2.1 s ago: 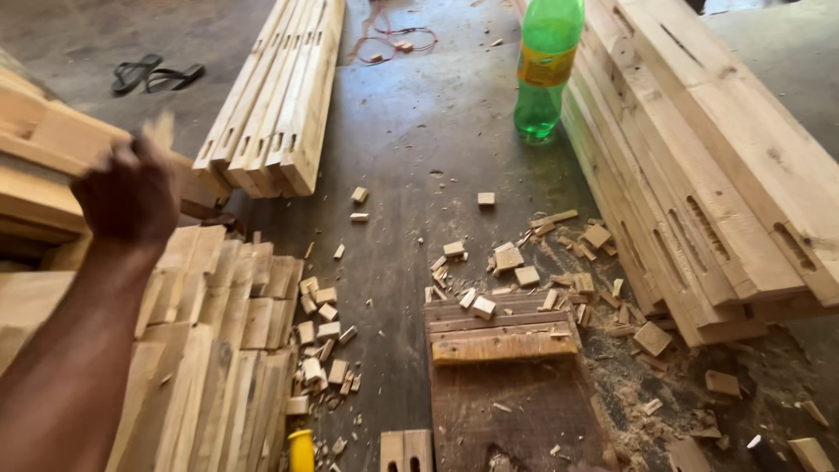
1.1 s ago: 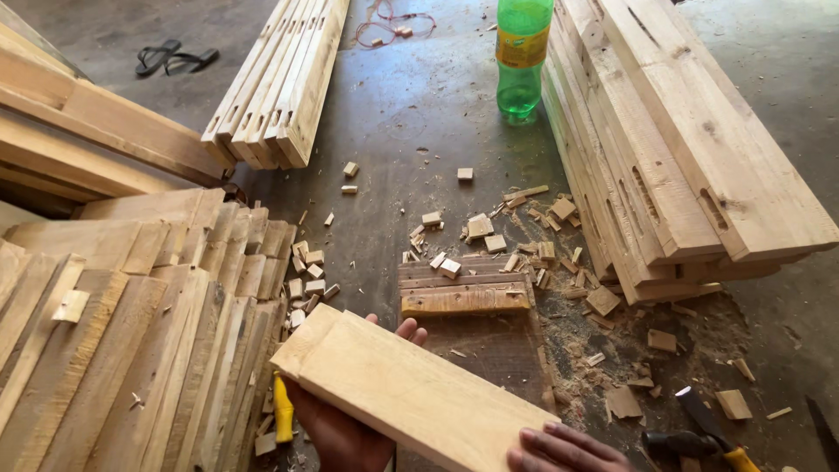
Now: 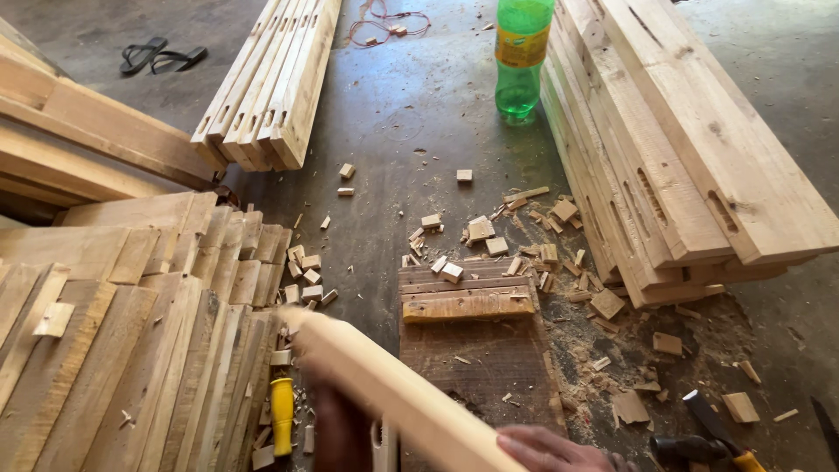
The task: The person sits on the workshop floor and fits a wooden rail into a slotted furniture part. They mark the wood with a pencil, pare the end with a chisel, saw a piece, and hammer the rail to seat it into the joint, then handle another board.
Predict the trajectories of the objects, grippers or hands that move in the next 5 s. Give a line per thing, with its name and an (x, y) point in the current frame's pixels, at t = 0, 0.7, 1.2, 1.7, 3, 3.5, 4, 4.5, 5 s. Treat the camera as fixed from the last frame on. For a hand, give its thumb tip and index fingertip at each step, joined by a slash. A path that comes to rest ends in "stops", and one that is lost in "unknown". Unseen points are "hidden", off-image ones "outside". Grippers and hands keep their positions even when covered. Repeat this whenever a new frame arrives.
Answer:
wooden rail with tenon ends: (393, 391) (507, 415) (310, 391) hidden (289, 401) (296, 399) (294, 414) (264, 434) (261, 437)
red pencil: hidden hidden hidden hidden (608, 415) (538, 421) (469, 427) (437, 453) (431, 449)
left hand: (315, 353)/(377, 333) (505, 459)/(454, 347) (374, 424)/(316, 369) unknown
right hand: (511, 469)/(506, 416) (587, 461)/(577, 395) outside outside (597, 431)/(595, 433) (401, 99)/(433, 136) (445, 393)/(431, 394) (408, 416)/(405, 410) (402, 414)/(398, 410)

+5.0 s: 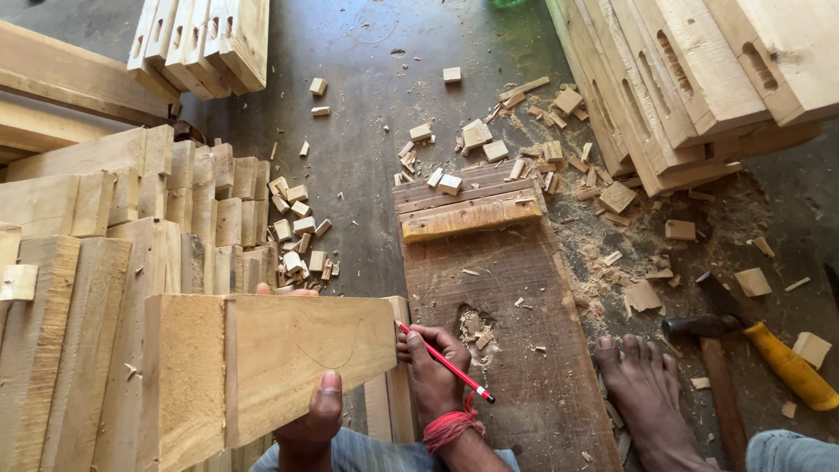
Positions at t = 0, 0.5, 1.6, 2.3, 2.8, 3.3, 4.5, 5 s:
wooden rail with tenon ends: (269, 367) (267, 364) (265, 362) (399, 332) (207, 367) (234, 359) (239, 360) (241, 358)
red pencil: (444, 361) (445, 361) (444, 359) (569, 369) (588, 372) (542, 336) (424, 370) (420, 367)
left hand: (334, 376)/(261, 295) (330, 374)/(257, 296) (326, 377)/(253, 298) (347, 367)/(228, 311) (283, 382)/(245, 326) (302, 378)/(263, 327) (308, 379)/(271, 335) (309, 378)/(273, 342)
right hand: (412, 332)/(408, 329) (411, 331)/(406, 328) (411, 328)/(405, 327) (473, 314)/(464, 290) (516, 297)/(464, 294) (471, 281)/(438, 291) (393, 343)/(389, 336) (390, 344)/(386, 336)

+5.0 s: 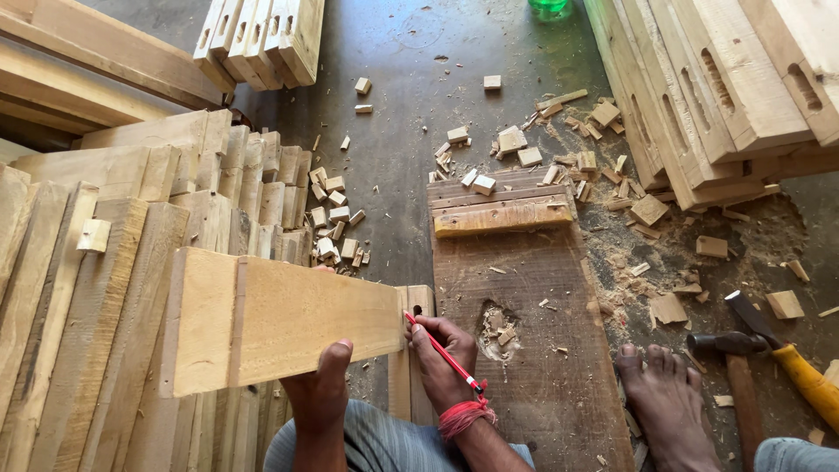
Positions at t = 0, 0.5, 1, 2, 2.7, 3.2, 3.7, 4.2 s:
wooden rail with tenon ends: (282, 321) (283, 321) (284, 319) (307, 315) (517, 233) (508, 223) (515, 220) (511, 215)
red pencil: (443, 353) (444, 352) (446, 351) (375, 292) (609, 248) (788, 342) (621, 365) (600, 359)
wide chisel with yellow handle: (783, 353) (783, 353) (783, 353) (783, 353) (784, 346) (784, 343) (597, 359) (582, 357)
left hand: (341, 347)/(312, 311) (342, 347)/(314, 303) (342, 345)/(316, 312) (243, 305)/(268, 270) (528, 268)/(534, 278) (512, 272)/(535, 274) (534, 279)/(541, 274) (554, 296)/(540, 279)
right hand: (416, 327)/(412, 320) (417, 326)/(411, 320) (417, 324)/(411, 318) (387, 308)/(408, 313) (608, 260)/(604, 271) (800, 379)/(827, 366) (614, 390)/(608, 382) (582, 386)/(587, 370)

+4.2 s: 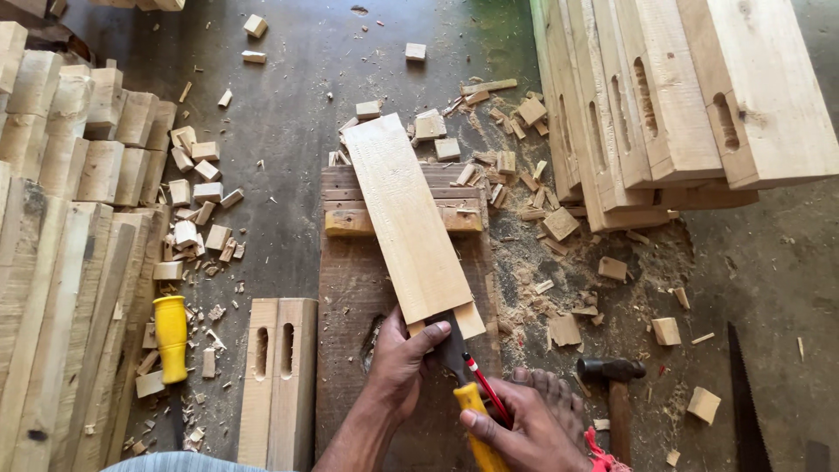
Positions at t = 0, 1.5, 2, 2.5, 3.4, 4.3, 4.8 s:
wooden rail with tenon ends: (410, 226) (409, 224) (409, 223) (409, 223) (445, 278) (436, 262) (433, 247)
red pencil: (486, 388) (546, 371) (528, 348) (522, 345) hidden (505, 200) (519, 380)
wide chisel with yellow handle: (465, 393) (464, 393) (463, 390) (461, 388) (556, 292) (508, 263) (485, 399)
left hand: (445, 324)/(435, 299) (442, 324)/(434, 299) (441, 322)/(435, 297) (441, 321)/(434, 296) (430, 331)/(448, 338) (449, 327)/(446, 311) (461, 341)/(450, 310)
right hand: (463, 420)/(473, 397) (523, 363)/(509, 371) (498, 339)/(492, 322) (491, 340)/(484, 328) (520, 325)/(536, 259) (483, 225)/(492, 253) (493, 393)/(482, 422)

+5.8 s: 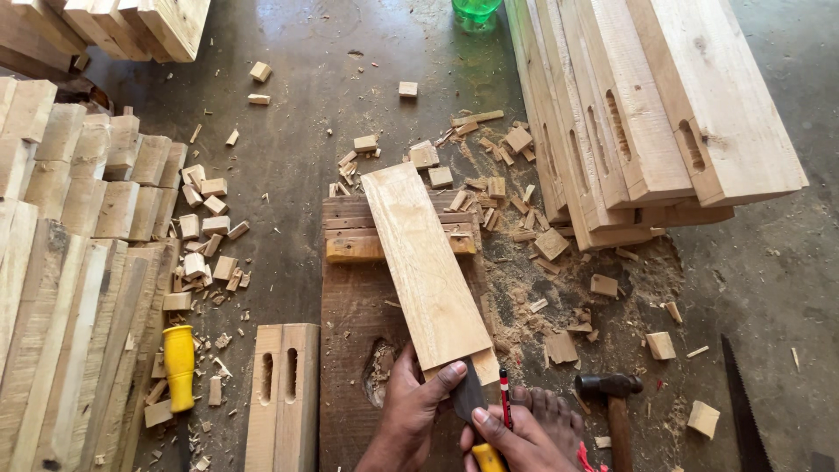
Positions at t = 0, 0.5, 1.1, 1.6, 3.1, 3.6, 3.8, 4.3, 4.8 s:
wooden rail with tenon ends: (427, 271) (427, 271) (426, 273) (424, 272) (421, 266) (413, 280) (408, 279) (389, 270) (366, 263)
red pencil: (505, 397) (504, 397) (498, 394) (501, 392) (558, 442) (571, 381) (651, 371) (670, 438) (670, 438)
wide chisel with yellow handle: (476, 418) (477, 418) (471, 417) (475, 417) (470, 419) (555, 389) (661, 416) (667, 462) (667, 462)
left hand: (461, 363)/(444, 336) (460, 364)/(443, 335) (457, 365)/(447, 341) (456, 362)/(447, 339) (450, 358)/(442, 337) (481, 386)/(465, 383) (490, 417)/(477, 372) (442, 317)/(468, 271) (428, 244)/(450, 233)
right hand: (483, 410)/(466, 442) (481, 410)/(467, 442) (475, 418)/(470, 437) (477, 407)/(466, 437) (520, 420)/(530, 440) (543, 388)/(542, 392) (635, 397)/(646, 383) (606, 436)/(630, 425) (501, 379)/(531, 367)

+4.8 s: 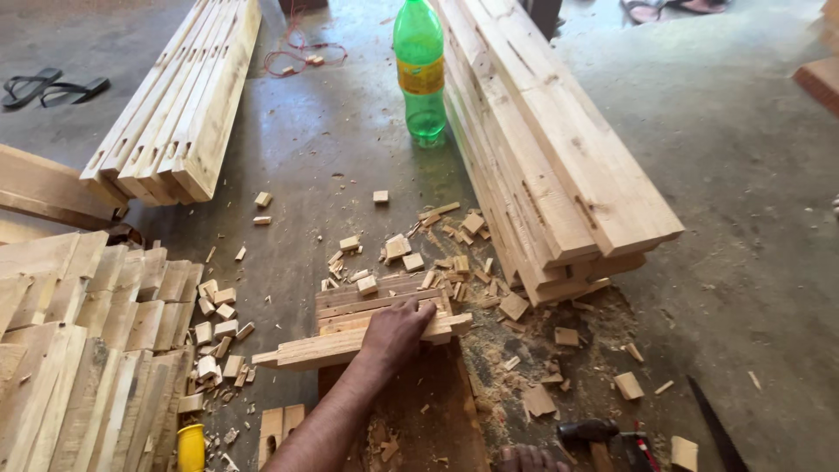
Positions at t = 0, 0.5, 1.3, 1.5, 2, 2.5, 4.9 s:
hand saw with wooden handle: (717, 430) (627, 383) (531, 334) (483, 348) (478, 379) (476, 355) (501, 419)
left hand: (409, 319)/(427, 307) (434, 331)/(430, 305) (423, 307)/(425, 310) (422, 309)/(429, 303) (432, 326)/(454, 317) (430, 325)/(449, 319) (422, 308)/(420, 322)
right hand: (497, 443)/(525, 427) (519, 445)/(552, 432) (819, 265)/(780, 210) (779, 163)/(785, 193) (776, 197)/(776, 210) (709, 227)/(711, 235) (813, 200)/(831, 213)

